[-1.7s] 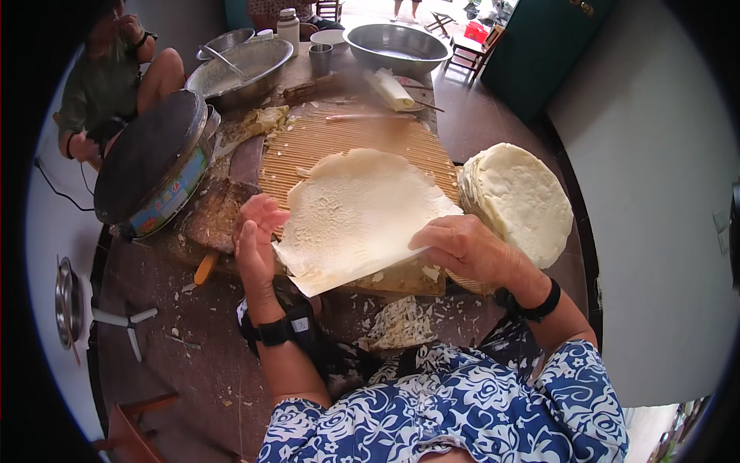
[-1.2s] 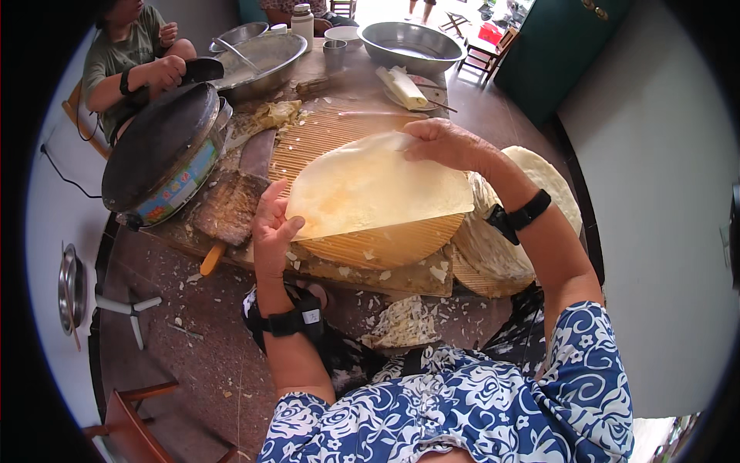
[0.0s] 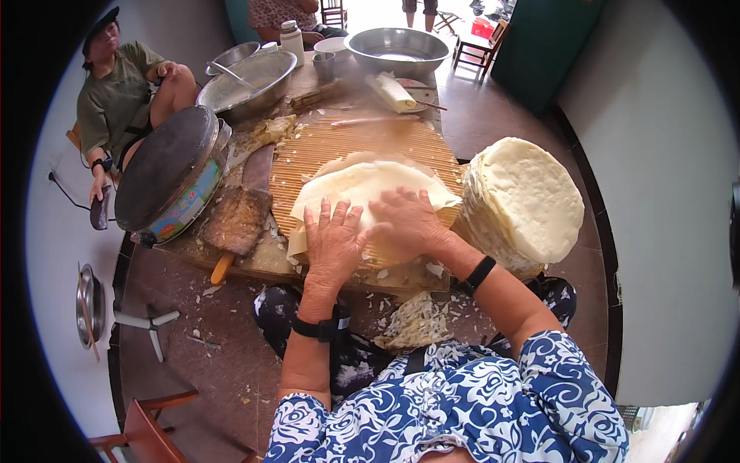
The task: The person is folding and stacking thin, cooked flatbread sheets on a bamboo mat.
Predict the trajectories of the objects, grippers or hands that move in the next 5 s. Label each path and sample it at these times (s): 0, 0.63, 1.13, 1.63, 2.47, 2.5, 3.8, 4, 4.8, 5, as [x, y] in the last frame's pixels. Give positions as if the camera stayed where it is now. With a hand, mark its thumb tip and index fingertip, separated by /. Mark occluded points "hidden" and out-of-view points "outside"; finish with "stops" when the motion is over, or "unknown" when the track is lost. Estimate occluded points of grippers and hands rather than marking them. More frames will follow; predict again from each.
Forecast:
thin cream flatbread sheet: [372, 199] [352, 200] [353, 206] [357, 216] [368, 205] [367, 202] [356, 204] [356, 203] [361, 195] [341, 210]
left hand: [362, 229]/[354, 207] [292, 261]/[281, 256] [296, 270]/[295, 269] [364, 290]/[358, 273] [331, 258]/[337, 233] [339, 255]/[334, 229] [346, 253]/[360, 229] [342, 242]/[357, 225] [343, 253]/[351, 236] [320, 240]/[332, 220]
right hand: [378, 227]/[376, 200] [342, 253]/[339, 223] [341, 273]/[338, 235] [352, 268]/[345, 246] [382, 249]/[376, 238] [383, 243]/[378, 233] [387, 223]/[386, 194] [389, 253]/[383, 214] [388, 228]/[376, 212] [370, 241]/[365, 223]

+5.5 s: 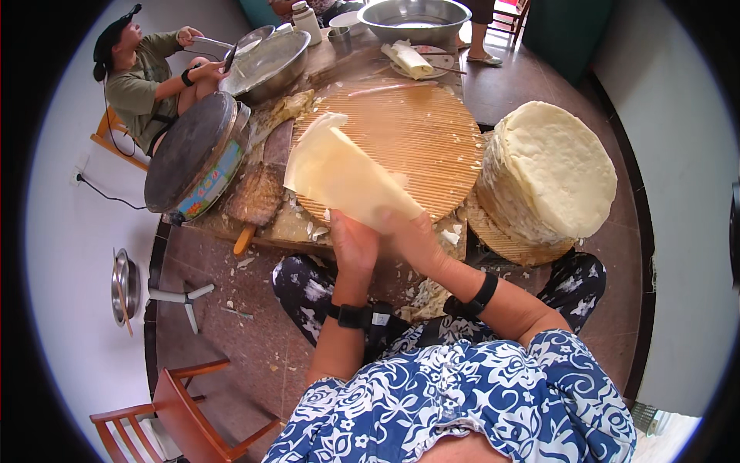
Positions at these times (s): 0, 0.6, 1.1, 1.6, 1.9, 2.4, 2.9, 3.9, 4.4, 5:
thin cream flatbread sheet: [347, 176] [355, 172] [380, 166] [400, 155] [418, 150] [423, 172] [425, 168] [413, 161] [400, 126] [440, 120]
left hand: [332, 213]/[348, 181] [348, 194]/[338, 177] [360, 194]/[354, 168] [352, 159]/[362, 135] [337, 159]/[319, 144] [406, 179]/[408, 175] [407, 149]/[399, 138] [372, 132]/[360, 118] [377, 107]/[385, 96] [401, 94]/[414, 81]
right hand: [383, 210]/[372, 200] [392, 191]/[384, 188] [412, 191]/[397, 181] [431, 180]/[418, 172] [442, 168]/[436, 156] [438, 199]/[433, 188] [440, 166]/[435, 162] [433, 167]/[435, 158] [425, 144]/[428, 131] [469, 143]/[464, 135]

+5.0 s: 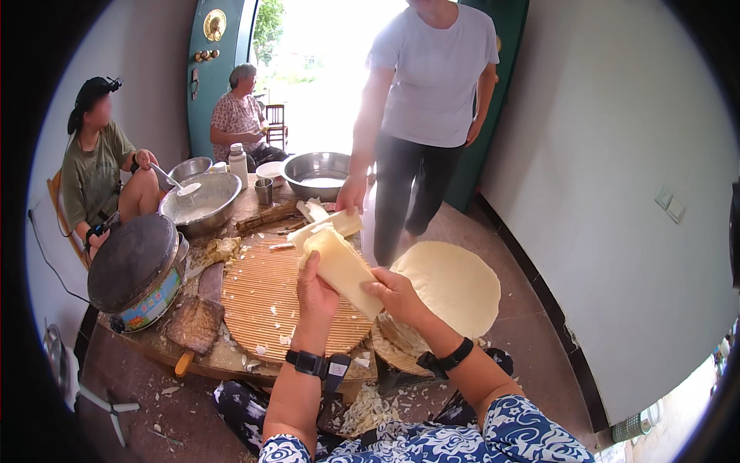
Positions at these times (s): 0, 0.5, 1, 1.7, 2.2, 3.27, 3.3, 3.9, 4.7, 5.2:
thin cream flatbread sheet: [343, 270] [342, 271] [359, 208] [360, 156] [374, 165] hidden hidden hidden hidden hidden
left hand: [315, 251]/[324, 239] [305, 252]/[319, 240] [260, 291]/[264, 278] [247, 306]/[249, 294] [291, 342]/[279, 312] [325, 319]/[323, 301] [318, 314]/[316, 297] [288, 307]/[284, 295] [278, 307]/[274, 294] [283, 312]/[280, 301]
right hand: [366, 285]/[362, 280] [372, 283]/[363, 276] [386, 216]/[376, 218] [395, 148]/[382, 159] [333, 318]/[326, 305] [362, 300]/[364, 298] [361, 299]/[364, 297] [374, 390]/[371, 381] [341, 261]/[338, 252] [337, 252]/[337, 242]

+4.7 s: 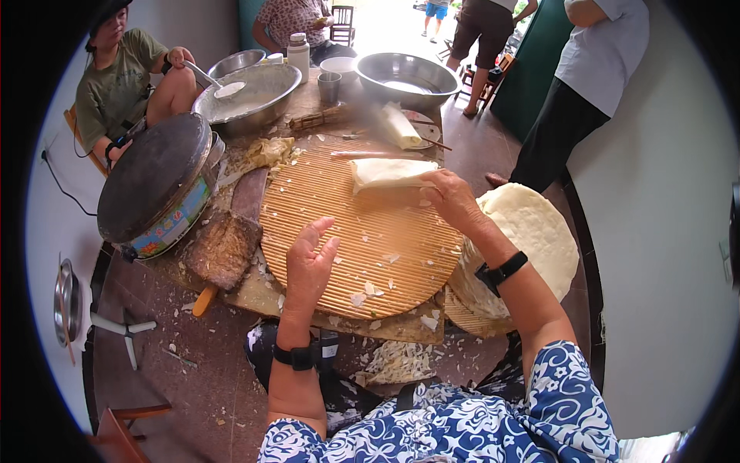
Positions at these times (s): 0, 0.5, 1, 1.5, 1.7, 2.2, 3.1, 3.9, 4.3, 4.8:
folded flatbread roll: [394, 174] [390, 177] [394, 181] [439, 135] [432, 132] [416, 124] [424, 128] stops
round white flatbread sheet: [530, 237] [530, 237] [530, 237] [530, 237] [530, 237] [530, 237] [530, 237] [530, 237] [530, 237] [523, 251]
left hand: [336, 240]/[332, 222] [341, 247]/[338, 231] [345, 249]/[343, 234] [344, 252]/[341, 236] [347, 253]/[343, 237] [344, 250]/[341, 235] [329, 237]/[313, 217] [459, 311]/[464, 303] [486, 288]/[471, 267] [482, 274]/[466, 256]
right hand: [423, 192]/[422, 179] [414, 176]/[414, 163] [413, 187]/[415, 173] [451, 144]/[448, 150] [443, 141]/[441, 145] [432, 137]/[432, 136] [490, 293]/[494, 276] [566, 278]/[572, 266] [555, 274]/[560, 272] [556, 272]/[557, 270]

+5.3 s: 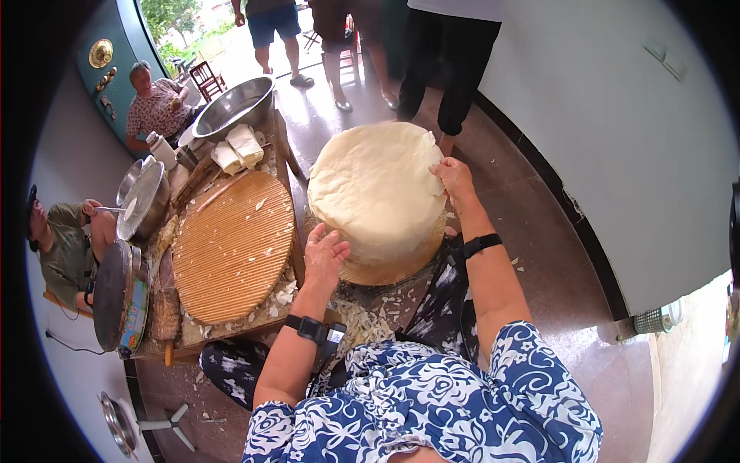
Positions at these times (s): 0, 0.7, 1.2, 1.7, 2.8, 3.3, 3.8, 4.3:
round white flatbread sheet: [377, 182] [377, 194] [299, 218] [233, 250] [238, 246] stops
left hand: [335, 232]/[326, 224] [326, 225]/[344, 220] [265, 248]/[255, 230] [213, 294]/[204, 282] [233, 288]/[216, 279] stops
right hand: [433, 167]/[435, 168] [443, 183]/[440, 173] [368, 204]/[366, 187] [287, 236]/[287, 218] [396, 223]/[390, 202] [394, 232]/[389, 212] [392, 239]/[388, 219] [393, 242]/[387, 223]

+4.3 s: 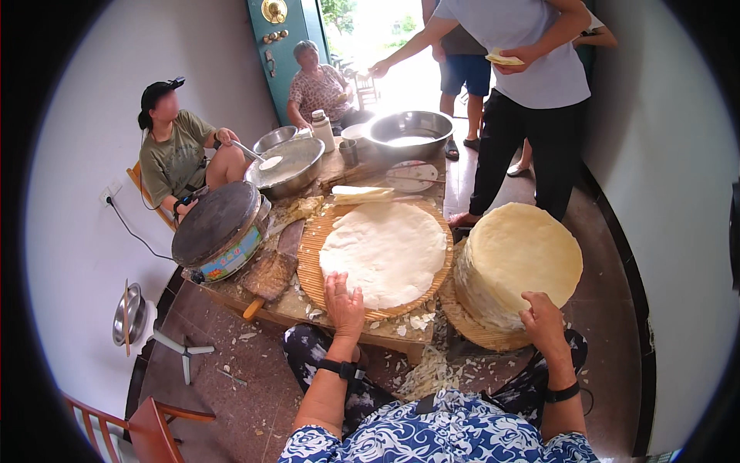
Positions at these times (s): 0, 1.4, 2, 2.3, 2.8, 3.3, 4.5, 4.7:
round pale yellow flatbread sheet: [525, 256] [525, 256] [524, 260] [524, 259] [525, 257] [508, 268] [441, 243] [394, 245]
left hand: [358, 289]/[345, 274] [356, 290]/[344, 275] [351, 287]/[340, 271] [350, 288]/[339, 272] [355, 291]/[345, 275] [424, 304]/[420, 290] [400, 277]/[397, 255] [346, 272]/[344, 261]
right hand: [525, 312]/[527, 294] [501, 303]/[508, 281] [497, 293]/[503, 277] [510, 276]/[510, 269] [528, 260]/[527, 259] [490, 297]/[491, 291] [502, 282]/[499, 269] [451, 258]/[446, 247]

